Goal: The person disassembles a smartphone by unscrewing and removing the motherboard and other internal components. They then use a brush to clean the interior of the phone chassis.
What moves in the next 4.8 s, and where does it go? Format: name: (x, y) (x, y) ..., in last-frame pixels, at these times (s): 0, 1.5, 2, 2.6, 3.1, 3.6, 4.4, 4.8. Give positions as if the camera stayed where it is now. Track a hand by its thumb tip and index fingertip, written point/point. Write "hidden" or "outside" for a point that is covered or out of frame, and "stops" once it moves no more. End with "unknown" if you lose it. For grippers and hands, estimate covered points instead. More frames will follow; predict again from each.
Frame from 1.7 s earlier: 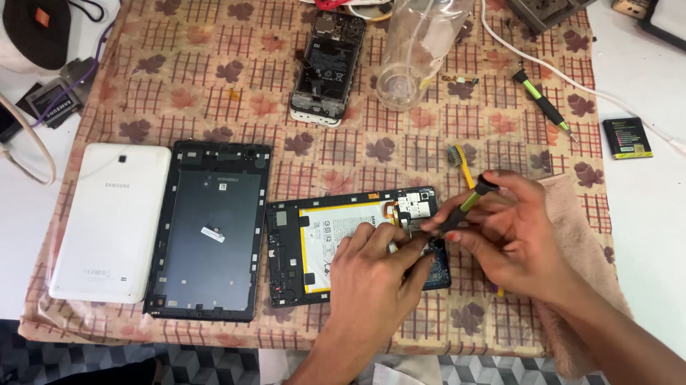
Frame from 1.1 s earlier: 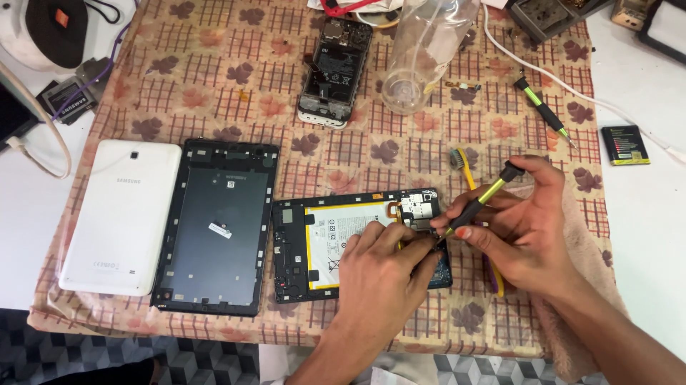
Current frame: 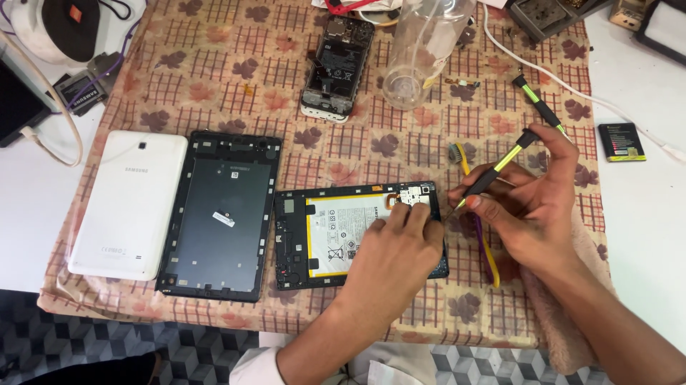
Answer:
black and green precision screwdriver: (494, 171) (458, 214) (439, 207) (444, 208) (441, 199) (439, 201) (443, 190) (450, 188)
left hand: (415, 250)/(418, 242) (202, 213)/(209, 203) (384, 251)/(369, 195) (398, 253)/(384, 194) (399, 251)/(387, 194) (400, 250)/(388, 194) (406, 252)/(393, 205) (416, 253)/(400, 225)
right hand: (473, 200)/(526, 132) (441, 232)/(489, 196) (418, 225)/(470, 185) (428, 231)/(470, 180) (427, 230)/(459, 174) (425, 231)/(452, 177) (432, 223)/(456, 162) (435, 220)/(470, 153)

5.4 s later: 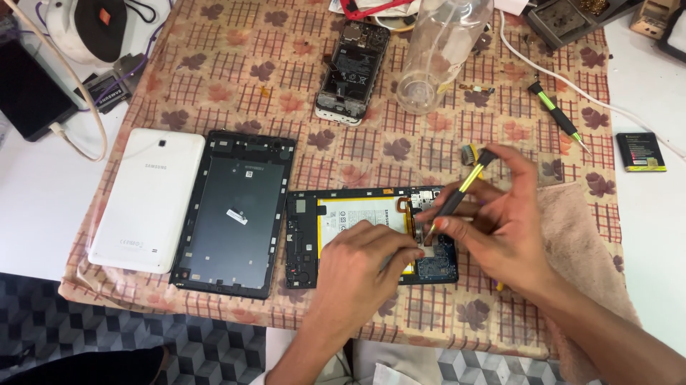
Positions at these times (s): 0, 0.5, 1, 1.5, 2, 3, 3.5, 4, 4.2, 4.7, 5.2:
black and green precision screwdriver: (461, 190) (475, 179) (484, 172) (488, 171) (479, 169) (461, 166) (467, 168) (457, 169) (433, 173) (452, 163) (445, 164)
left hand: (415, 253)/(409, 248) (239, 222)/(242, 213) (253, 221)/(251, 214) (428, 283)/(420, 236) (426, 285)/(420, 240) outside (37, 70)/outside outside (135, 223)/(75, 193) (395, 374)/(391, 370) (438, 350)/(444, 334)
right hand: (444, 222)/(486, 150) (467, 197)/(513, 153) (473, 189)/(528, 154) (477, 188)/(530, 151) (471, 183)/(520, 156) (448, 193)/(487, 144) (454, 194)/(492, 155) (444, 196)/(483, 151) (425, 200)/(452, 153) (441, 186)/(474, 136) (426, 191)/(460, 132)

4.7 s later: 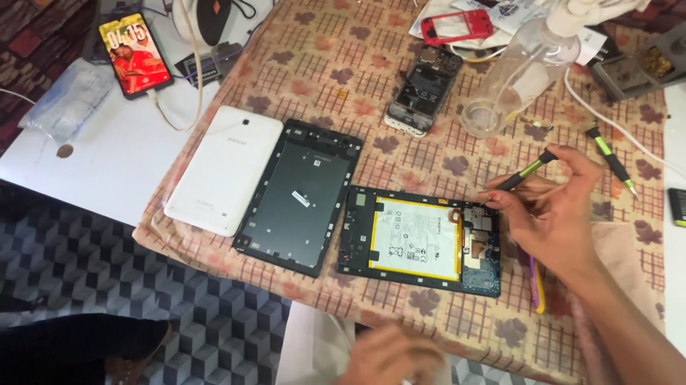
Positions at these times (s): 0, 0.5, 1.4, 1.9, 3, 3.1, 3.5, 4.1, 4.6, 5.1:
black and green precision screwdriver: (520, 176) (512, 176) (521, 171) (515, 168) (514, 160) stops
left hand: (433, 366)/(433, 359) (482, 348)/(491, 333) (487, 233)/(472, 198) (485, 234)/(477, 210) (484, 231)/(476, 205) (484, 231)/(476, 205) (483, 231)/(477, 205) (483, 232)/(477, 206) (486, 231)/(477, 198) (476, 220)/(477, 198)
right hand: (502, 198)/(549, 153) (486, 200)/(535, 148) (499, 198)/(541, 145) (489, 198)/(533, 142) (496, 187)/(540, 128) (501, 182)/(542, 122) (506, 179)/(543, 120) (501, 185)/(540, 126) (493, 196)/(542, 131) (508, 189)/(543, 126)

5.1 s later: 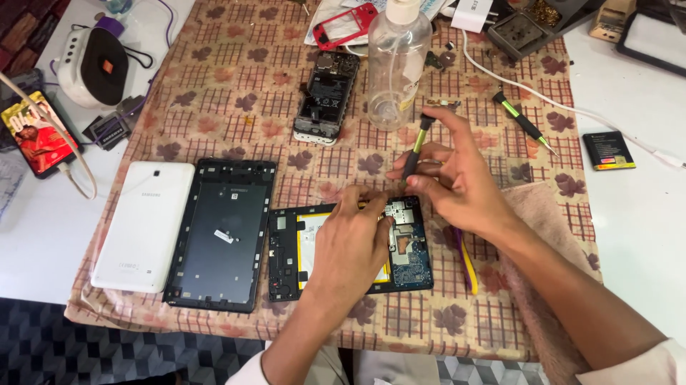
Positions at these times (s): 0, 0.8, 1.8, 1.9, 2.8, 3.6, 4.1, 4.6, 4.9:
black and green precision screwdriver: (415, 151) (454, 130) (454, 137) (445, 145) (414, 165) (418, 159) (428, 155) (429, 154) (423, 156)
left hand: (387, 220)/(385, 198) (387, 208)/(396, 199) (375, 193)/(374, 178) (363, 192)/(370, 184) (384, 238)/(374, 226) (393, 212)/(396, 198) (405, 215)/(398, 203) (210, 219)/(190, 215) outside
right hand: (417, 180)/(423, 113) (442, 155)/(483, 88) (443, 163)/(483, 97) (432, 171)/(468, 107) (403, 192)/(423, 137) (412, 186)/(430, 119) (416, 183)/(448, 112) (416, 185)/(447, 123) (413, 183)/(440, 123)

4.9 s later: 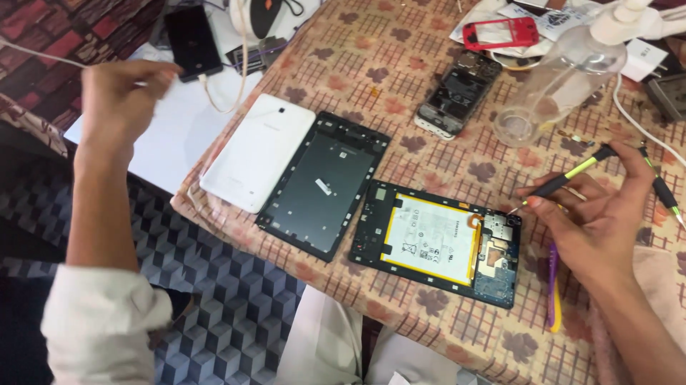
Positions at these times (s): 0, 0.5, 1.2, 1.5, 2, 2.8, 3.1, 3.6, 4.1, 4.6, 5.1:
black and green precision screwdriver: (564, 178) (563, 184) (566, 191) (558, 191) (533, 191) (531, 181) (533, 177) (535, 175) stops
left hand: (167, 77)/(173, 65) (296, 168)/(306, 160) (380, 215)/(381, 199) (455, 285)/(462, 259) (455, 279)/(458, 262) (456, 282)/(459, 264) (457, 282)/(460, 264) (457, 279)/(460, 260) (504, 287)/(474, 213) (494, 259)/(473, 200) (498, 254)/(474, 198)
right hand: (536, 201)/(605, 150) (538, 206)/(598, 156) (544, 207)/(616, 173) (537, 209)/(604, 176) (507, 218)/(565, 172) (508, 201)/(553, 153) (502, 206)/(556, 151) (507, 197)/(561, 140) (517, 189)/(571, 134) (518, 196)/(565, 137) (515, 191)/(559, 133)

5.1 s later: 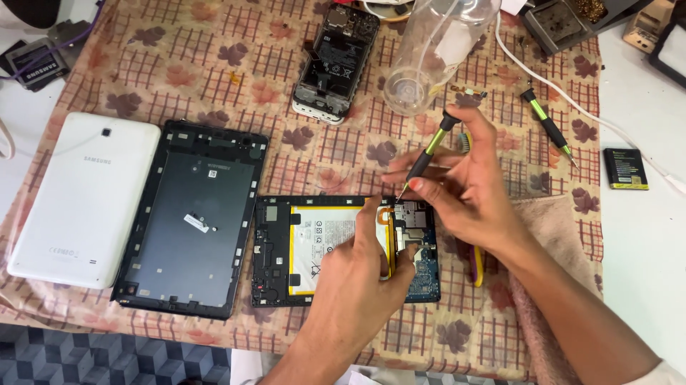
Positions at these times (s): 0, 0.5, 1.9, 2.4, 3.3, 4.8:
black and green precision screwdriver: (427, 154) (426, 157) (422, 166) (430, 162) (436, 163) (426, 172)
left hand: (408, 253)/(372, 195) (408, 258)/(381, 205) (428, 267)/(391, 211) (418, 254)/(391, 211) (405, 241)/(392, 211) (402, 244)/(385, 208)
right hand: (412, 181)/(442, 108) (407, 186)/(444, 112) (403, 191)/(435, 132) (409, 191)/(449, 123) (418, 191)/(461, 125) (407, 202)/(448, 138)

